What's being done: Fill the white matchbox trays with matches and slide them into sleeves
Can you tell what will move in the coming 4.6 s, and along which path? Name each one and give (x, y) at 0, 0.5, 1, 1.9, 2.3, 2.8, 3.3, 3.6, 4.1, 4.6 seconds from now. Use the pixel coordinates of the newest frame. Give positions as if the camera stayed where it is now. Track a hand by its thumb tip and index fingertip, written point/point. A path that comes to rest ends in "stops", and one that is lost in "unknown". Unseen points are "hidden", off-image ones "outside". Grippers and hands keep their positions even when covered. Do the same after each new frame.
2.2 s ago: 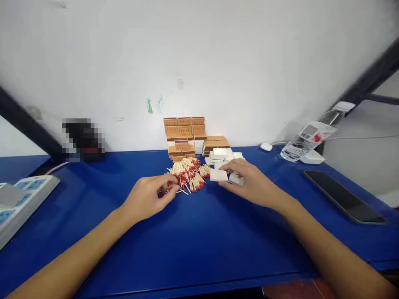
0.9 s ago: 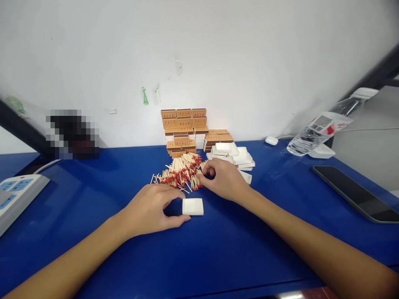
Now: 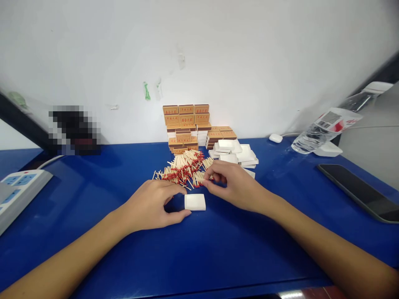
bunch of red-tipped matches: (204, 180) (195, 203) (195, 205) (196, 209) (195, 208) (198, 206) (198, 206) (198, 206) hidden hidden
bunch of red-tipped matches: hidden hidden hidden hidden hidden (206, 175) (206, 177) (207, 178) (198, 196) (196, 200)
right hand: (205, 181)/(208, 184) (200, 205)/(200, 207) (199, 207)/(194, 209) (198, 212)/(199, 216) (196, 210)/(202, 213) (211, 178)/(212, 176) (208, 178)/(212, 180) (210, 180)/(216, 183) (200, 200)/(204, 201) (201, 204)/(203, 207)

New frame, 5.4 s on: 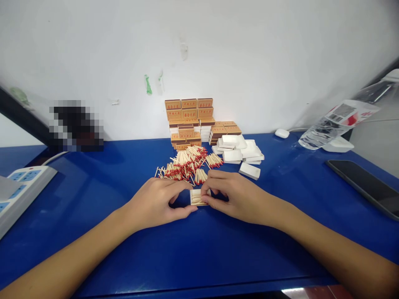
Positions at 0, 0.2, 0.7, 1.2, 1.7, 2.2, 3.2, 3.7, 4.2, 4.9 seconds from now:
right hand: (205, 198)/(205, 200) (204, 200)/(203, 202) (204, 207)/(204, 210) (201, 209)/(201, 211) (206, 197)/(207, 199) (207, 200)/(205, 203) (204, 203)/(204, 204) (209, 180)/(211, 185) (205, 179)/(211, 184) (209, 180)/(213, 182)

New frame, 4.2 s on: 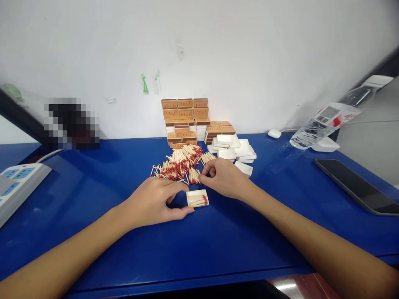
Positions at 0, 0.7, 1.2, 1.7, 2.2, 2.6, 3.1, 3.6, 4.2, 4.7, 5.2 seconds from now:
bunch of red-tipped matches: (199, 175) (201, 172) (195, 194) (193, 197) (193, 198) (193, 197) (193, 197) (194, 197) (193, 198) (194, 197) (197, 198)
right hand: (199, 177)/(205, 182) (203, 177)/(206, 179) (201, 201)/(203, 200) (200, 197)/(202, 200) (196, 200)/(198, 202) (199, 199)/(199, 200) (197, 195)/(198, 198) (200, 195)/(199, 197) (196, 197)/(199, 198) (198, 194)/(202, 196) (198, 176)/(205, 178)

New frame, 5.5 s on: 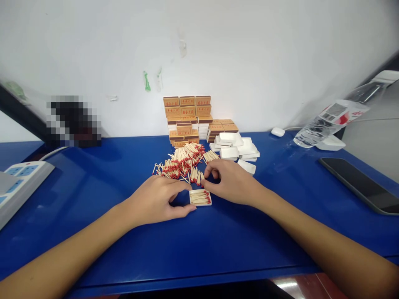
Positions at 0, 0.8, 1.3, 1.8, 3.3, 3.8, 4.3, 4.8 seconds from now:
bunch of red-tipped matches: (203, 178) (205, 177) (209, 182) (199, 194) stops
right hand: (206, 182)/(208, 180) (208, 180)/(211, 179) (213, 186)/(216, 188) (201, 199)/(203, 198) (207, 195)/(210, 198) (200, 195)/(201, 197) stops

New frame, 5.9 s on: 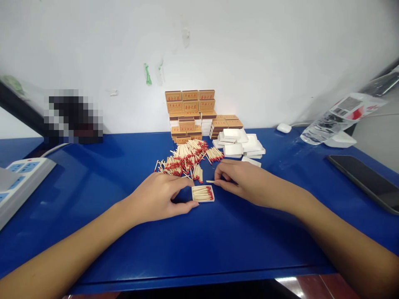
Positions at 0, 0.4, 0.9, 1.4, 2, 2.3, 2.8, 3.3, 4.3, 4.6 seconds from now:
bunch of red-tipped matches: (212, 182) (200, 192) (201, 192) (203, 193) hidden hidden hidden hidden hidden hidden
bunch of red-tipped matches: hidden hidden hidden (203, 177) (204, 175) (205, 175) (211, 178) (213, 181) (201, 193) (200, 193)
right hand: (217, 181)/(222, 185) (206, 195)/(209, 198) (208, 190)/(209, 193) (211, 174)/(203, 175) (204, 176)/(210, 176) (203, 176)/(212, 178) (214, 179)/(217, 183) (216, 181)/(221, 185) (204, 191)/(206, 194) (206, 193)/(207, 198)

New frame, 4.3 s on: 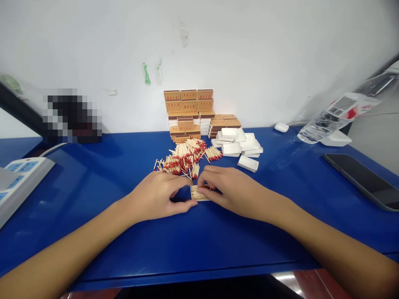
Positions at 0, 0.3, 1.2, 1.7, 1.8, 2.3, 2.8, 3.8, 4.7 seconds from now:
bunch of red-tipped matches: (196, 170) (196, 170) (199, 174) (202, 176) (204, 177) (205, 175) (209, 172) (212, 178) (200, 191)
right hand: (202, 189)/(204, 192) (204, 191)/(205, 196) (207, 172)/(196, 173) (210, 171)/(202, 176) (211, 170)/(204, 177) (201, 173)/(214, 174) (214, 173)/(214, 176) (212, 179)/(210, 183) (208, 191)/(210, 195)

